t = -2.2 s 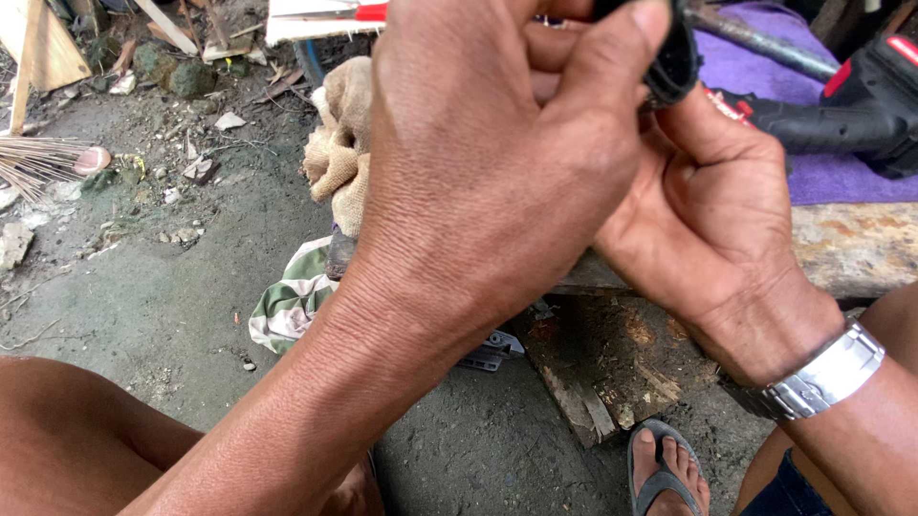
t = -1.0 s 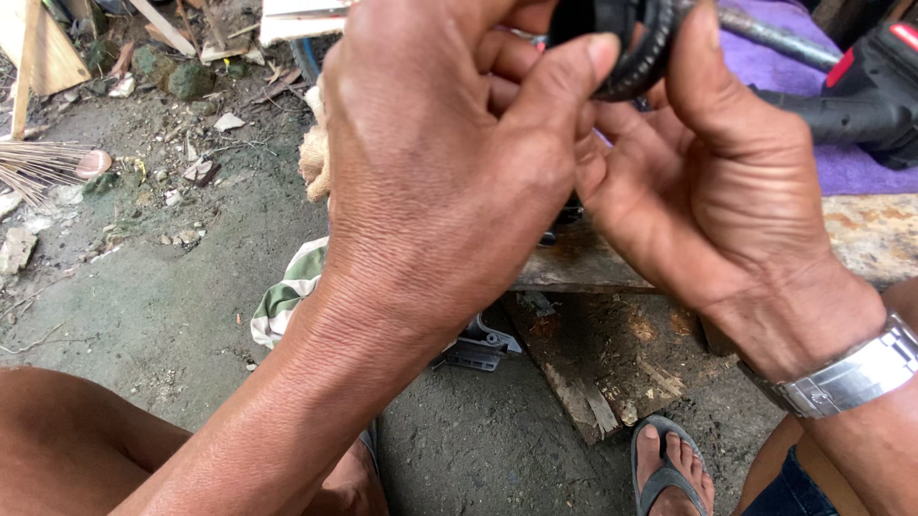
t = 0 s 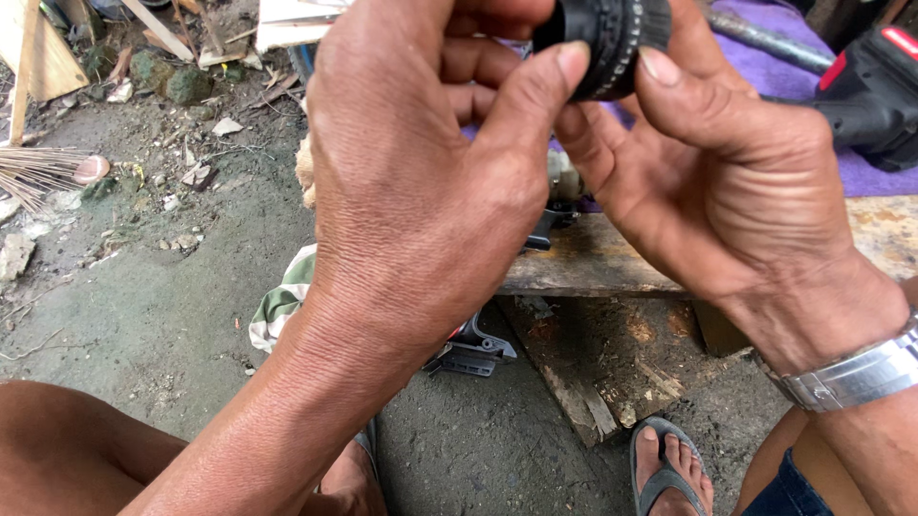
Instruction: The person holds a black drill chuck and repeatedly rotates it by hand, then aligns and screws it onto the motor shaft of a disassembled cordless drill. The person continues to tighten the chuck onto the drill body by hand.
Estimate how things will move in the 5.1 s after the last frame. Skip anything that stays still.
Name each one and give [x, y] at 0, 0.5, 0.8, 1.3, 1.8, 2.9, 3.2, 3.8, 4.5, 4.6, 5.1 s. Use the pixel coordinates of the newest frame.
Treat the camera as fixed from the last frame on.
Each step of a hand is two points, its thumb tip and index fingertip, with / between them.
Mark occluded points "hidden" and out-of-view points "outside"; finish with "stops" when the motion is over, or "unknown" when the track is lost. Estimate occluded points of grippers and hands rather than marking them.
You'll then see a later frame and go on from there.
black numbered drill chuck collar: [625, 43] [618, 50] [604, 53] [613, 52] [630, 55] [608, 77] [611, 74] [603, 64] [622, 56] [625, 56] [662, 60]
black inner clutch sleeve: [565, 29] [571, 33] [531, 17] hidden hidden [553, 42] [566, 44] [572, 52] [583, 51] [588, 51] [632, 62]
left hand: [563, 55]/[548, 18] [559, 51]/[548, 45] [538, 5]/[538, 1] [484, 2]/[500, 20] outside/[470, 41] [538, 87]/[549, 74] [536, 103]/[537, 88] [541, 94]/[535, 78] [541, 71]/[560, 66] [545, 71]/[564, 71] [587, 71]/[578, 114]
right hand: [652, 70]/outside [653, 50]/outside [656, 52]/[603, 5] [691, 18]/[613, 30] [723, 4]/[585, 57] [666, 50]/[603, 54] [674, 39]/[588, 43] [684, 33]/[633, 38] [649, 94]/[648, 9] [654, 103]/[658, 18] [658, 107]/[654, 42]

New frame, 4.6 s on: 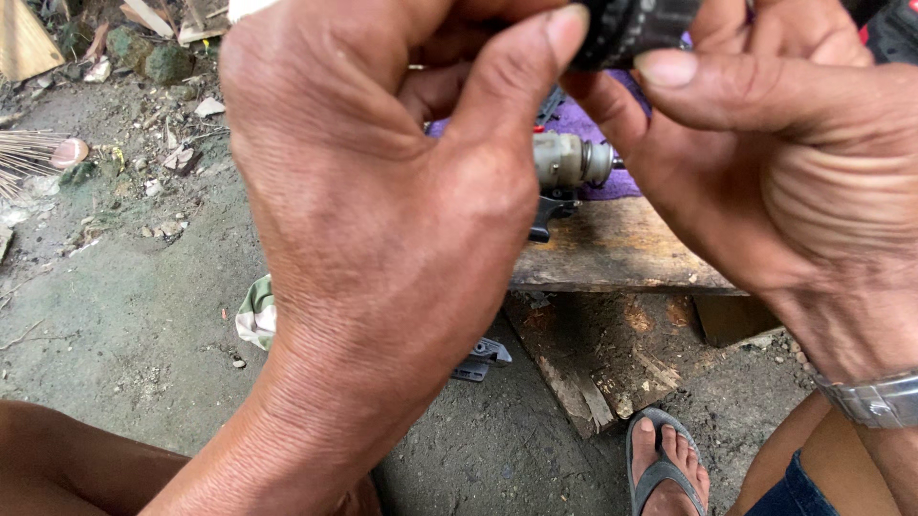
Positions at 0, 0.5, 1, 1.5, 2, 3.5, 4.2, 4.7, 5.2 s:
black numbered drill chuck collar: [634, 29] [677, 33] [596, 43] [611, 38] [646, 25] [587, 53] [580, 39] [621, 12] [597, 18]
black inner clutch sleeve: [591, 23] [641, 35] hidden hidden hidden hidden hidden hidden hidden
left hand: [543, 47]/[564, 47] [591, 46]/[581, 96] [512, 34]/[516, 60] [551, 31]/[536, 36] [586, 42]/[545, 47] unknown
right hand: [666, 84]/outside [669, 89]/[665, 13] [641, 46]/outside [650, 45]/[614, 19] [677, 23]/[631, 16] [647, 34]/[559, 21] [661, 17]/outside [644, 36]/[585, 20] [601, 86]/[542, 6]

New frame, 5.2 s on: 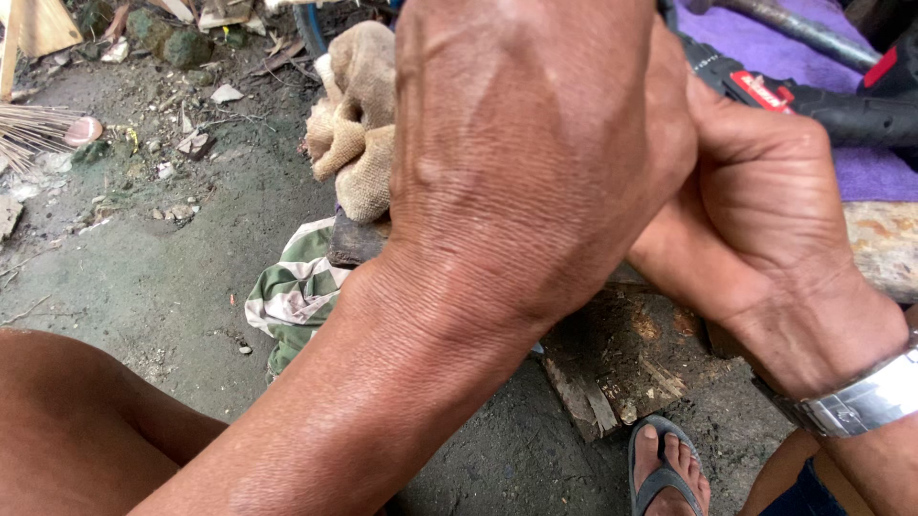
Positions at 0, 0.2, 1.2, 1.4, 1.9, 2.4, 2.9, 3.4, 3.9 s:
black numbered drill chuck collar: [667, 14] [667, 20] [651, 49] [652, 60] [650, 50] [648, 38] [648, 48] [643, 60] [639, 45]
left hand: [643, 35]/[614, 69] [646, 14]/[630, 33] [594, 75]/[600, 119] [626, 42]/[648, 55] outside [603, 45]/[601, 47] [568, 34]/[583, 73] [609, 68]/[583, 113] outside/[585, 11]
right hand: [662, 81]/[603, 3] [674, 66]/[609, 3] [684, 50]/[621, 11] [694, 56]/[635, 33] [686, 43]/[634, 21] [670, 60]/[609, 3] [676, 48]/[618, 13] [674, 43]/[606, 24] [703, 34]/[621, 33]

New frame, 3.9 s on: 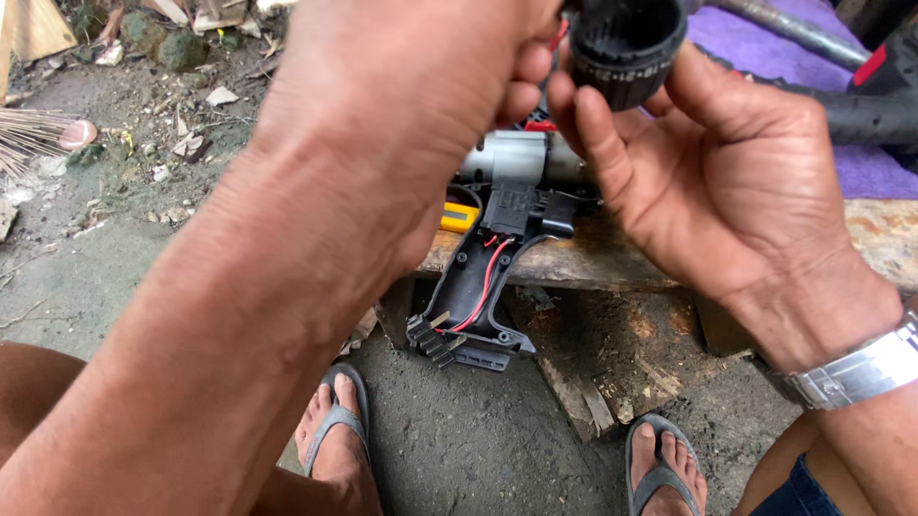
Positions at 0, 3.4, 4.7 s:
black numbered drill chuck collar: [625, 46] [728, 23] [788, 29]
left hand: outside/[568, 13] outside/[629, 36] [693, 23]/[719, 18]
right hand: [688, 35]/[608, 34] [818, 7]/[745, 19] outside/[773, 37]

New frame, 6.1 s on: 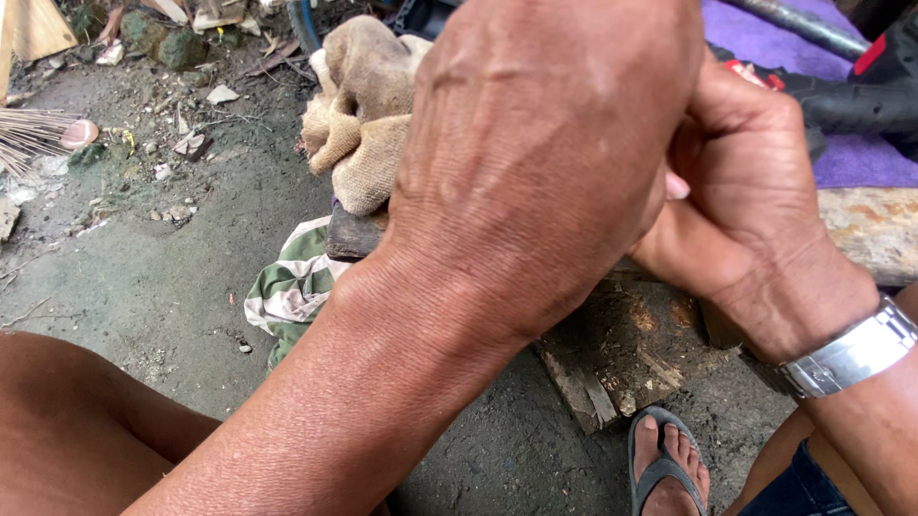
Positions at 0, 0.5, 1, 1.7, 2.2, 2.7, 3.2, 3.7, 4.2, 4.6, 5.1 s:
black numbered drill chuck collar: hidden hidden [676, 49] [657, 86] [664, 77] [658, 67] [658, 48] [658, 43] [666, 37] [624, 67] [625, 74]
left hand: [642, 38]/[636, 48] [653, 76]/[641, 93] [634, 53]/[625, 50] [636, 100]/[636, 43] [605, 102]/[610, 53] [620, 100]/[613, 96] [610, 124]/[610, 118] [633, 125]/[621, 111] [645, 113]/[630, 131] [574, 66]/[594, 128] [571, 68]/[592, 90]
right hand: [660, 61]/[645, 60] [674, 42]/[662, 72] [688, 11]/[647, 37] [669, 16]/[606, 31] [701, 21]/[629, 54] [707, 1]/[644, 92] outside/[656, 70] [726, 3]/[651, 63] [727, 4]/[623, 64] [687, 13]/[619, 88] [671, 33]/[609, 64]

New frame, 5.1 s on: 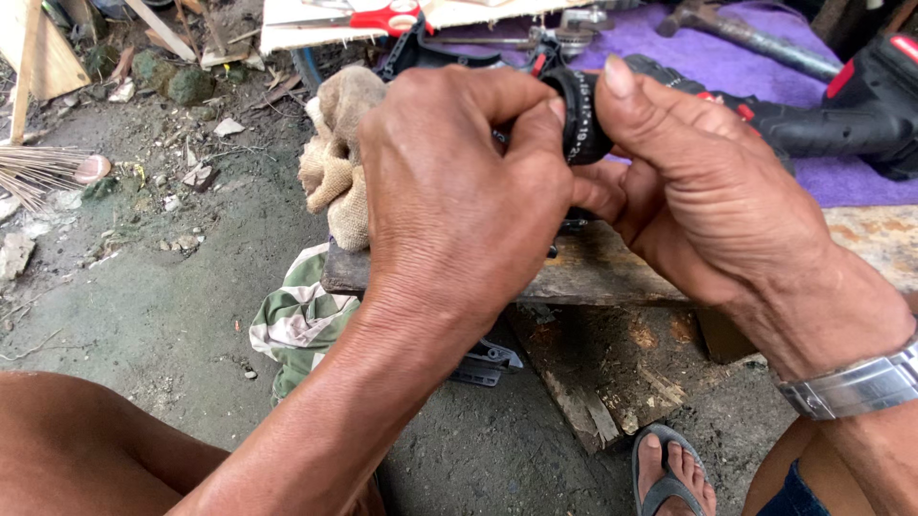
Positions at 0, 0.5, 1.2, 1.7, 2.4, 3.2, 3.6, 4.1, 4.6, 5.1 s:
black numbered drill chuck collar: [584, 115] [621, 79] [611, 89] [618, 102] [639, 108] [683, 87] [698, 90] [665, 78] [669, 70] [617, 72]
black inner clutch sleeve: [559, 97] [612, 65] [599, 76] [606, 68] [620, 54] hidden hidden hidden hidden hidden
left hand: [534, 112]/[556, 129] [565, 152]/[586, 108] [572, 102]/[557, 143] unknown
right hand: [621, 78]/[571, 105] [683, 55]/[626, 73] [651, 67]/[590, 76] [632, 88]/[582, 91] [636, 116]/[618, 130] [677, 103]/[642, 117] [674, 114]/[685, 124] [704, 32]/[641, 84] [741, 10]/[658, 76] [706, 24]/[638, 61]

